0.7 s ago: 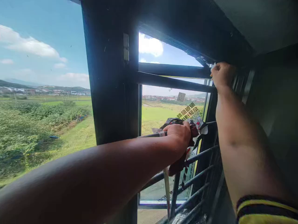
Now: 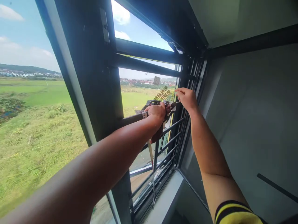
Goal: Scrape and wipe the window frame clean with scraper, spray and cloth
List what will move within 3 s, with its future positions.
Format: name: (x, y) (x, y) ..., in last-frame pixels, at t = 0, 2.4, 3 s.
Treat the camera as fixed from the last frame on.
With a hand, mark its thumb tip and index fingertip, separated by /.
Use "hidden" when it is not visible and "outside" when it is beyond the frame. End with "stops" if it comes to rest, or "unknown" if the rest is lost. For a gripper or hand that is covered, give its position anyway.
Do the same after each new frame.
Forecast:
dark red cloth: (158, 129) (144, 219) hidden
crumpled bundle of protective tape strips: (165, 109) (184, 208) outside
left hand: (162, 116)/(160, 106) (154, 207)/(166, 193) unknown
right hand: (173, 94)/(170, 94) (196, 203)/(195, 199) outside

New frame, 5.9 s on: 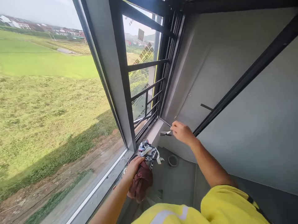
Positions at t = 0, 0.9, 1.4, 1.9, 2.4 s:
dark red cloth: (141, 180) (148, 176) (139, 168) (146, 172) (159, 186)
crumpled bundle of protective tape strips: (149, 152) (153, 147) (148, 146) (147, 142) (167, 163)
left hand: (148, 156)/(147, 159) (149, 152)/(149, 150) (145, 153)/(143, 154) (144, 148)/(141, 143) (163, 167)/(162, 162)
right hand: (173, 129)/(171, 132) (159, 159)/(154, 159) (163, 152)/(163, 154) (163, 156)/(159, 155) (169, 149)/(170, 148)

